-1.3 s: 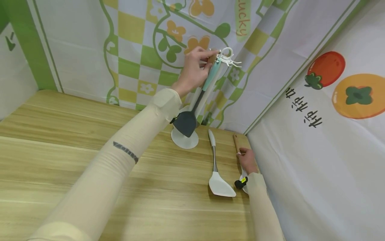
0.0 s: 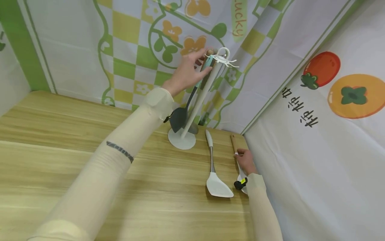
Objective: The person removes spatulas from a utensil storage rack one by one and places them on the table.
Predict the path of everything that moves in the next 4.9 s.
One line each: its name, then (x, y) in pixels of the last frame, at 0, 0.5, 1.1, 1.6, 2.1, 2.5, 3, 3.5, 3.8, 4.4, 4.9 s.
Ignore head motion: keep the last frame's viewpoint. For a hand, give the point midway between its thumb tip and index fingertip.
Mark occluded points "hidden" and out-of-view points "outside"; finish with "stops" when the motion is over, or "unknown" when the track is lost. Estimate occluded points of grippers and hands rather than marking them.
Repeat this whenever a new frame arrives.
dark spatula with teal handle: (189, 101) (188, 99) (188, 99) (188, 100) (187, 101) (187, 101) (185, 99) (180, 98) (176, 99) (171, 113) (165, 120)
left hand: (205, 59) (202, 65) (201, 68) (201, 69) (201, 69) (201, 69) (199, 65) (193, 65) (189, 66) (183, 76) (179, 80)
right hand: (230, 151) (232, 148) (233, 124) (237, 81) (230, 63) (224, 66) stops

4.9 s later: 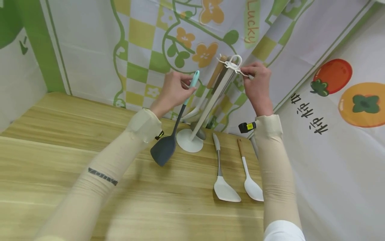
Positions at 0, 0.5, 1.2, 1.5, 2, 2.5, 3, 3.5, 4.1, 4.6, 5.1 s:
dark spatula with teal handle: (177, 123) (169, 130) (164, 135) (163, 137) (162, 138) (162, 141) (160, 144) (159, 147) (158, 148) stops
left hand: (191, 85) (183, 91) (173, 95) (172, 98) (171, 99) (170, 106) (168, 107) (163, 111) (162, 114) stops

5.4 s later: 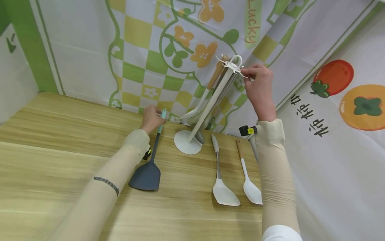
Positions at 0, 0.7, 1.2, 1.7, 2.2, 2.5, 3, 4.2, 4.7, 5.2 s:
left hand: (159, 117) (160, 121) (157, 124) (156, 127) (157, 120) (163, 105) (178, 93) (199, 81) (208, 80) (210, 78)

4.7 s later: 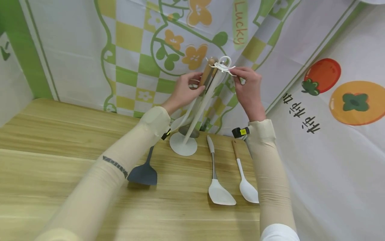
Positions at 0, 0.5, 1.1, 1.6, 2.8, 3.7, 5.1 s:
white spatula with wooden handle: (192, 103) (193, 103) (190, 104) (187, 105) (181, 107) (174, 108) (153, 110)
left hand: (199, 81) (201, 79) (201, 79) (200, 77) (193, 76) (187, 76) (168, 75)

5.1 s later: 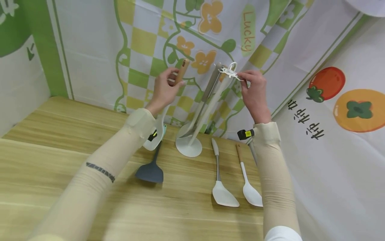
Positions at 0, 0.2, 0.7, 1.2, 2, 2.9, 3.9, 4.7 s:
white spatula with wooden handle: (165, 110) (163, 110) (159, 113) (158, 115) (148, 118) (140, 124) (135, 130) (134, 131)
left hand: (178, 78) (176, 78) (172, 80) (170, 80) (161, 83) (152, 88) (147, 94) (144, 95)

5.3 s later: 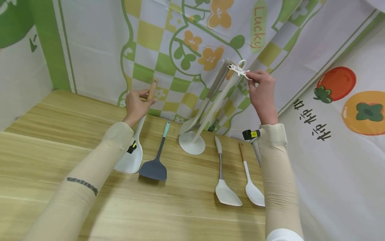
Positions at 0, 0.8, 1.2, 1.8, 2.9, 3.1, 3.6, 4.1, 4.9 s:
white spatula with wooden handle: (139, 129) (139, 130) (139, 131) (139, 133) (136, 141) stops
left hand: (150, 94) (148, 95) (148, 97) (148, 102) (145, 112) (146, 114) (146, 116) (144, 117) (148, 118)

